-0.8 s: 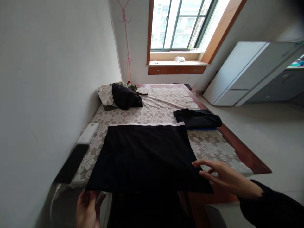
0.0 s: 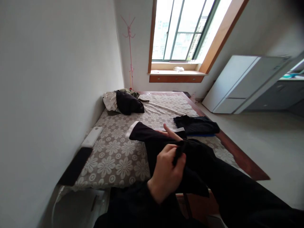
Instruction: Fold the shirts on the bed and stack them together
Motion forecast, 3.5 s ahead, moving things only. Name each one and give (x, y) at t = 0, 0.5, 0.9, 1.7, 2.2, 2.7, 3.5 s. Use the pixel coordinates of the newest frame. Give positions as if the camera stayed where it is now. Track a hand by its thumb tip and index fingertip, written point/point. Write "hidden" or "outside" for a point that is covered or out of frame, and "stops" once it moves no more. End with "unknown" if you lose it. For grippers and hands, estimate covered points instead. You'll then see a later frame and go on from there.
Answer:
black garment with white trim: (159, 147) (173, 158) (172, 159) (176, 161) (175, 159) (176, 163) (174, 166)
left hand: (185, 157)/(187, 156) (202, 196)/(206, 179) (170, 192)/(185, 178) (156, 190)/(160, 188) (157, 191)/(160, 190) (154, 188)/(154, 193) (151, 193)/(147, 195)
right hand: (162, 125)/(152, 133) (182, 157)/(181, 137) (177, 148)/(173, 141) (185, 138)/(184, 138) (189, 149)/(189, 147) (205, 182)/(199, 175) (208, 194)/(197, 194)

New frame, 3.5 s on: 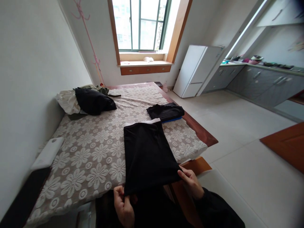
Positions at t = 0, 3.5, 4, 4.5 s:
black garment with white trim: (148, 156) (138, 157) (137, 158) (135, 159)
right hand: (177, 171)/(170, 173) (125, 132)/(127, 128) (122, 131)/(125, 129) (123, 129)/(123, 126)

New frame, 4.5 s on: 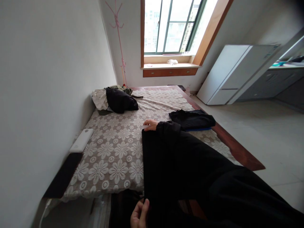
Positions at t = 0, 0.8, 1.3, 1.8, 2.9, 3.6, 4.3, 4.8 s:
black garment with white trim: (155, 163) (167, 163) (171, 167) (174, 169) (165, 149) (164, 148) (163, 150) (161, 150)
left hand: (148, 199)/(145, 212) (157, 191)/(157, 202) (158, 201)/(154, 227) unknown
right hand: (144, 131)/(144, 128) (210, 199)/(199, 193) (206, 197)/(207, 198) (227, 199)/(212, 178) (166, 147)/(164, 136) (177, 145)/(176, 134) (178, 150)/(174, 140) (160, 151)/(158, 139)

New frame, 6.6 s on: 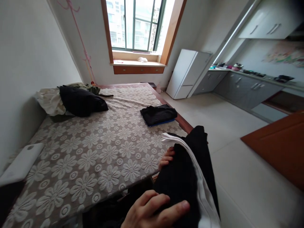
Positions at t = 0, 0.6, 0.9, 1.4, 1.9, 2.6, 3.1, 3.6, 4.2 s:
black garment with white trim: (185, 181) (166, 138) (172, 100) (163, 109) (158, 108) stops
black T-shirt with chest logo: (82, 101) (82, 101) (82, 101) (82, 101) (82, 101) (82, 101) (85, 102) (86, 101) (98, 137)
left hand: (175, 227)/(182, 208) (151, 154)/(146, 129) (153, 111)/(150, 103) (149, 114)/(148, 108) (150, 117)/(150, 111) (128, 113)/(129, 109) (74, 101)/(69, 102) (65, 75)/(66, 80) (96, 147)/(103, 144)
right hand: (168, 153)/(163, 144) (183, 135)/(173, 128) (178, 104)/(171, 102) (170, 113)/(168, 112) (160, 105)/(158, 99) (140, 123)/(139, 116) (133, 133)/(130, 128) (133, 134)/(131, 128) (121, 160)/(124, 136)

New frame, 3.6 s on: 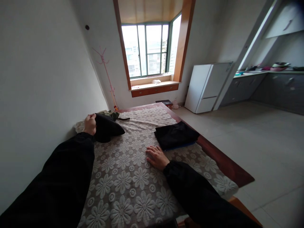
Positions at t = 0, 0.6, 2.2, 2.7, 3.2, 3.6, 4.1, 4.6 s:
black T-shirt with chest logo: (107, 128) (114, 162) hidden hidden hidden (149, 218) (133, 195) (125, 195)
light gray garment: hidden hidden (110, 162) (83, 110) (84, 137) stops
left hand: (95, 112)/(96, 115) (111, 173)/(117, 171) (122, 170)/(126, 151) (96, 107)/(97, 113) (106, 148)/(105, 148) (131, 208)/(141, 205) (71, 174)/(76, 178) (32, 177)/(51, 165)
right hand: (148, 159)/(145, 152) (134, 191)/(137, 162) unknown

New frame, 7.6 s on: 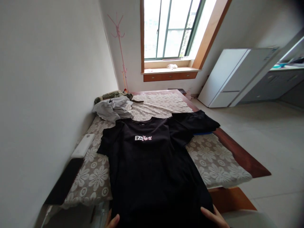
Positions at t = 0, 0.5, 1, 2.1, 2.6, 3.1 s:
black T-shirt with chest logo: (150, 161) (149, 164) (146, 158) (144, 152) (141, 149) (142, 150)
right hand: (202, 205)/(194, 196) (212, 210)/(212, 209) (197, 155)/(199, 155) unknown

